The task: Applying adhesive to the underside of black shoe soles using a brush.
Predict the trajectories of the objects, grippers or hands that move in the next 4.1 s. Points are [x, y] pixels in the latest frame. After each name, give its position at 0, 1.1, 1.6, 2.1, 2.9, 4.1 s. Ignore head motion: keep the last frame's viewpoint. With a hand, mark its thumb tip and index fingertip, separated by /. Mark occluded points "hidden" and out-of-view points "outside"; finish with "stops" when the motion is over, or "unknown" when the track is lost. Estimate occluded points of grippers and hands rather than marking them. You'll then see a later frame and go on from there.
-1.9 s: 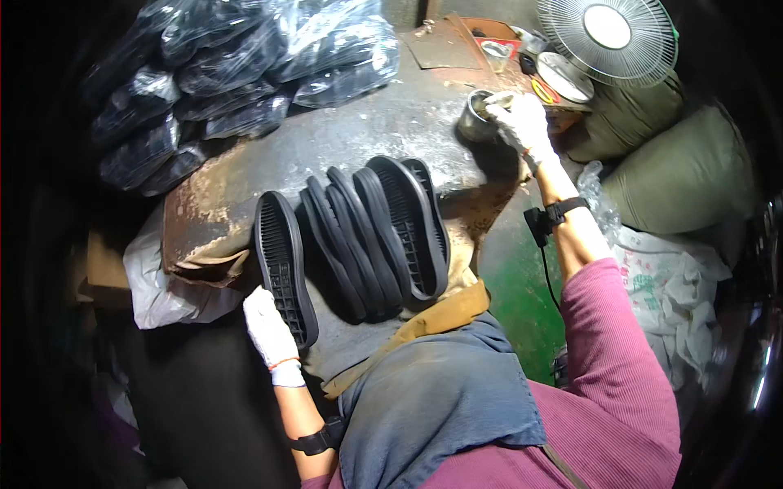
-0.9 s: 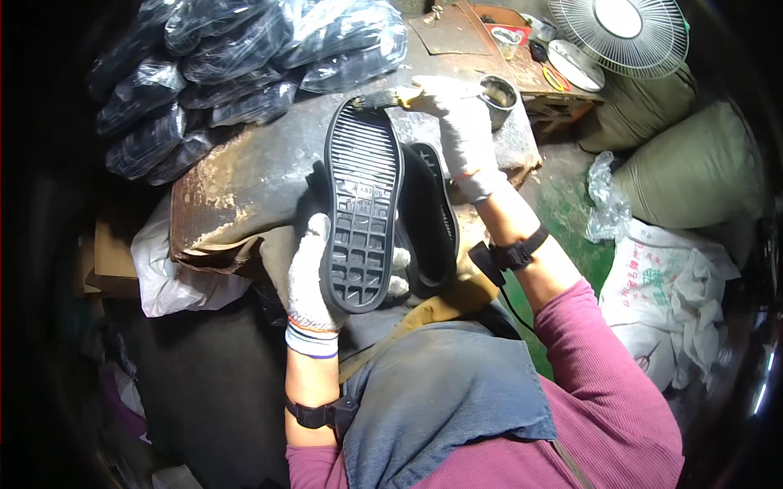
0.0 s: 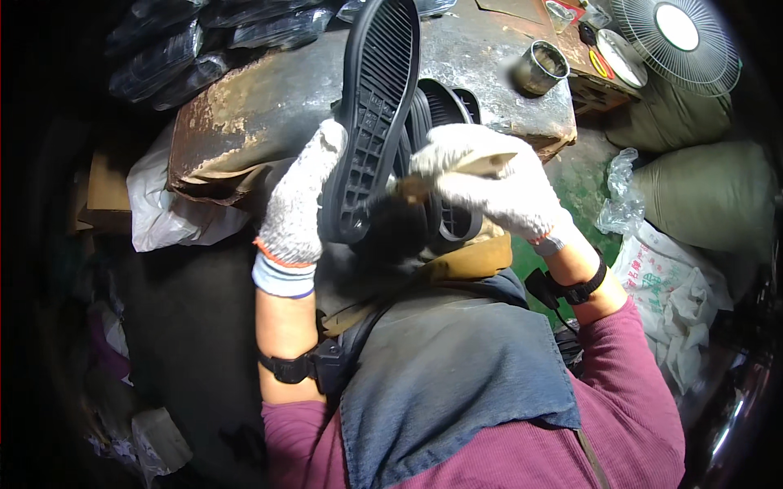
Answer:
wooden-handled glue brush: [431, 181] [435, 49] [421, 50] [340, 206] [407, 112] [560, 50]
black shoe sole: [371, 120] [364, 164] [361, 156] [325, 131] [351, 159] hidden
left hand: [318, 140]/[353, 121] [300, 164]/[379, 154] [297, 162]/[380, 153] [291, 167]/[340, 133] [351, 197]/[353, 179] [357, 192]/[345, 176]
right hand: [442, 188]/[427, 163] [430, 57]/[427, 43] [418, 75]/[410, 59] [365, 220]/[341, 200] [399, 135]/[391, 116] [578, 65]/[572, 48]

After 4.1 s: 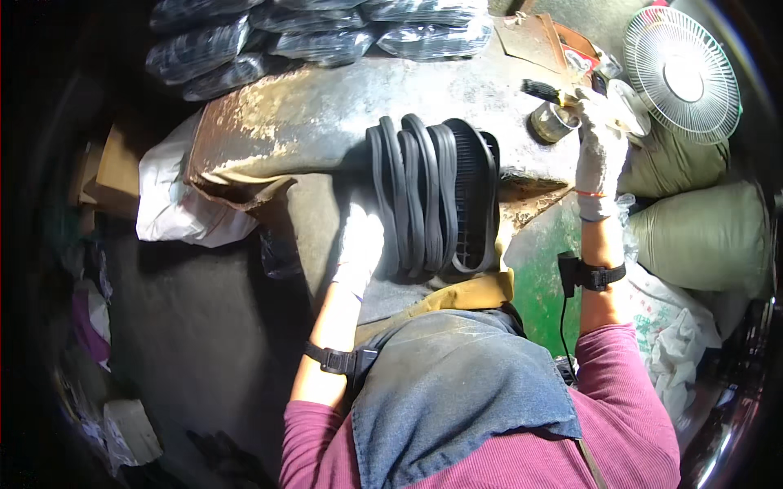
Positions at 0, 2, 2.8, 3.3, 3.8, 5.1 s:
wooden-handled glue brush: [566, 99] [468, 68] [437, 241] [493, 110] [450, 90] [396, 266]
black shoe sole: [380, 205] [397, 160] [386, 156] [402, 187] [394, 198] [349, 173]
left hand: [369, 216]/[357, 200] [341, 168]/[417, 159] [333, 161]/[390, 156] [332, 179]/[397, 185] [335, 192]/[408, 197] [292, 182]/[355, 160]
right hand: [581, 114]/[577, 98] [500, 78]/[487, 69] [443, 239]/[436, 216] [489, 116]/[492, 107] [441, 97]/[442, 84] [419, 277]/[399, 252]

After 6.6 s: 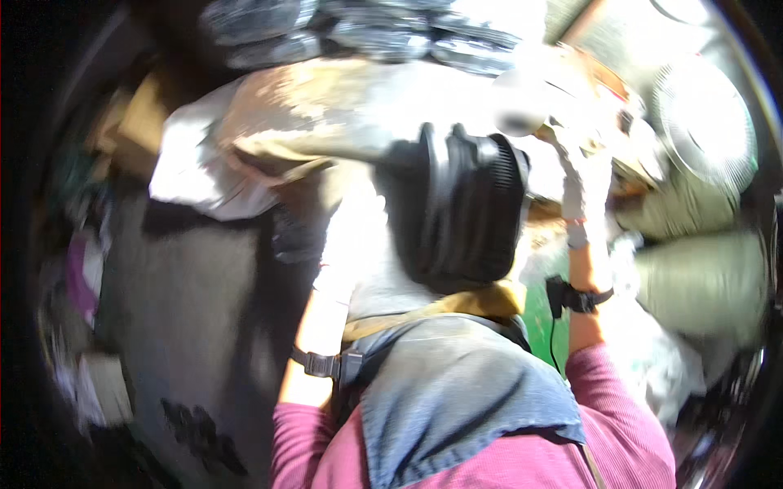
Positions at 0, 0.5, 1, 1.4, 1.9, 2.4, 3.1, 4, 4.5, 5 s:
wooden-handled glue brush: [557, 132] [609, 151] [618, 160] [558, 108] [511, 157] [498, 215] [530, 137] [496, 123] [422, 233] [432, 209]
black shoe sole: [429, 202] [397, 200] [391, 132] [479, 164] [472, 196] [464, 160] [458, 204] [450, 193] [406, 161] [413, 165]
left hand: [374, 213]/[368, 188] [375, 228]/[366, 214] [330, 153]/[383, 135] [429, 147]/[487, 163] [423, 180]/[478, 198] [418, 154]/[450, 162] [402, 187]/[446, 203] [397, 172]/[461, 188] [353, 163]/[419, 154] [378, 191]/[395, 177]
right hand: [580, 168]/[580, 159] [604, 147]/[605, 144] [636, 172]/[630, 164] [574, 131]/[575, 119] [522, 160]/[514, 149] [504, 219]/[499, 205] [524, 139]/[526, 128] [488, 135]/[483, 120] [435, 249]/[425, 229] [432, 219]/[425, 198]

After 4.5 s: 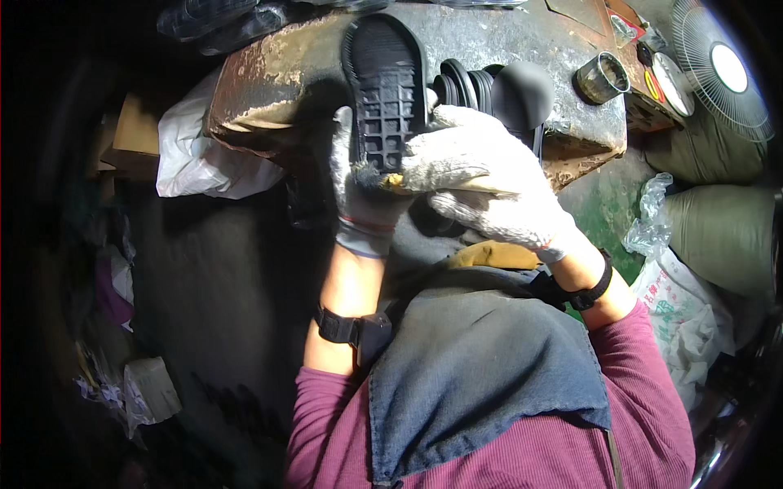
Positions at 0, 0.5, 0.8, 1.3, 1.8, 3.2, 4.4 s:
wooden-handled glue brush: [414, 182] [423, 152] [508, 66] [563, 53] [605, 49] [612, 80] [464, 153]
black shoe sole: [387, 104] [396, 106] [426, 168] hidden hidden hidden hidden
black shoe sole: [452, 141] [452, 141] [452, 141] [452, 141] [452, 141] [410, 53] [451, 114]
left hand: [333, 118]/[405, 93] [365, 143]/[381, 124] [398, 185]/[420, 184] [188, 364]/[179, 325] [413, 174]/[413, 159] [344, 127]/[354, 87] [399, 112]/[450, 109]
right hand: [432, 198]/[415, 178] [424, 164]/[415, 141] [504, 72]/[493, 58] [529, 63]/[509, 44] [624, 63]/[621, 56] [630, 88]/[623, 81] [475, 158]/[467, 135]

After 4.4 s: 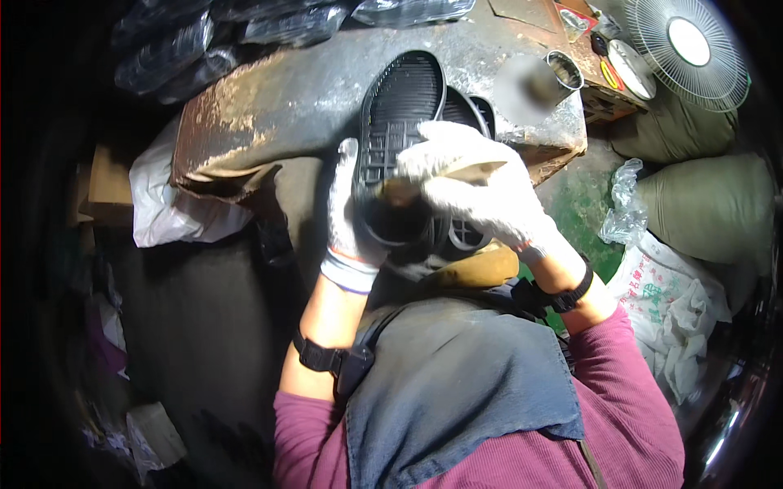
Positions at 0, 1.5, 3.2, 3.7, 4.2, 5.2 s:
wooden-handled glue brush: [416, 186] [457, 75] [432, 76] [508, 61] [559, 58] [590, 73]
black shoe sole: [399, 144] [385, 174] [343, 199] hidden hidden hidden
black shoe sole: [401, 169] [401, 169] [401, 169] [401, 169] [401, 169] [337, 105]
left hand: [348, 147]/[401, 136] [326, 163]/[400, 152] [312, 202]/[348, 195] [175, 404]/[168, 366] [403, 209]/[406, 213] [275, 153]/[369, 110]
right hand: [428, 190]/[417, 166] [444, 84]/[447, 76] [429, 88]/[430, 76] [491, 88]/[477, 66] [586, 100]/[585, 83] [602, 82]/[597, 73]

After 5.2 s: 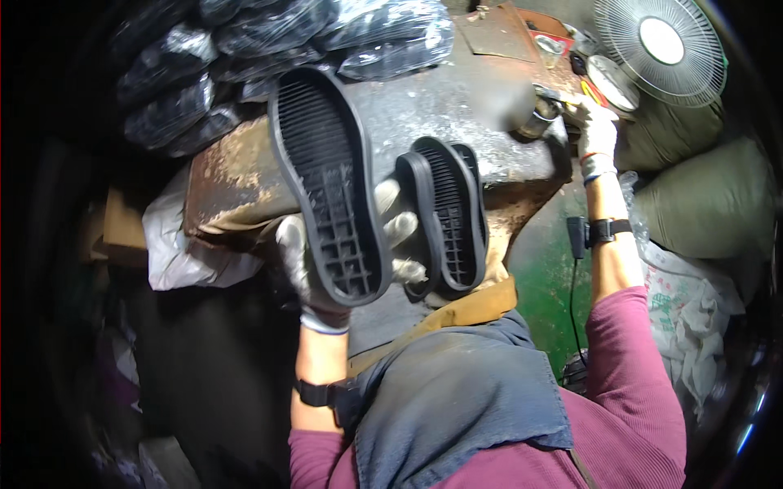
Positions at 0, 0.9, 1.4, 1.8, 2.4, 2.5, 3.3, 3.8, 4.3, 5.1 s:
wooden-handled glue brush: [570, 99] [428, 165] [443, 217] [472, 122] [425, 122] [438, 121] [374, 231] [406, 259] [445, 131] [455, 109]
black shoe sole: [329, 186] [408, 213] [389, 180] [407, 205] [396, 228] [394, 229] [369, 215] [345, 194] [393, 245] hidden
left hand: [280, 228]/[360, 181] [366, 209]/[424, 208] [342, 186]/[380, 185] [366, 206]/[399, 201] [347, 219]/[411, 219] [344, 221]/[409, 220] [330, 238]/[372, 209] [312, 216]/[347, 205] [382, 284]/[385, 262] [353, 251]/[351, 225]
right hand: [582, 105]/[577, 97] [444, 162]/[432, 153] [445, 220]/[437, 207] [467, 129]/[467, 117] [425, 133]/[424, 122] [435, 130]/[436, 120] [389, 244]/[377, 229] [418, 262]/[407, 246] [445, 135]/[434, 124] [485, 143]/[486, 126]

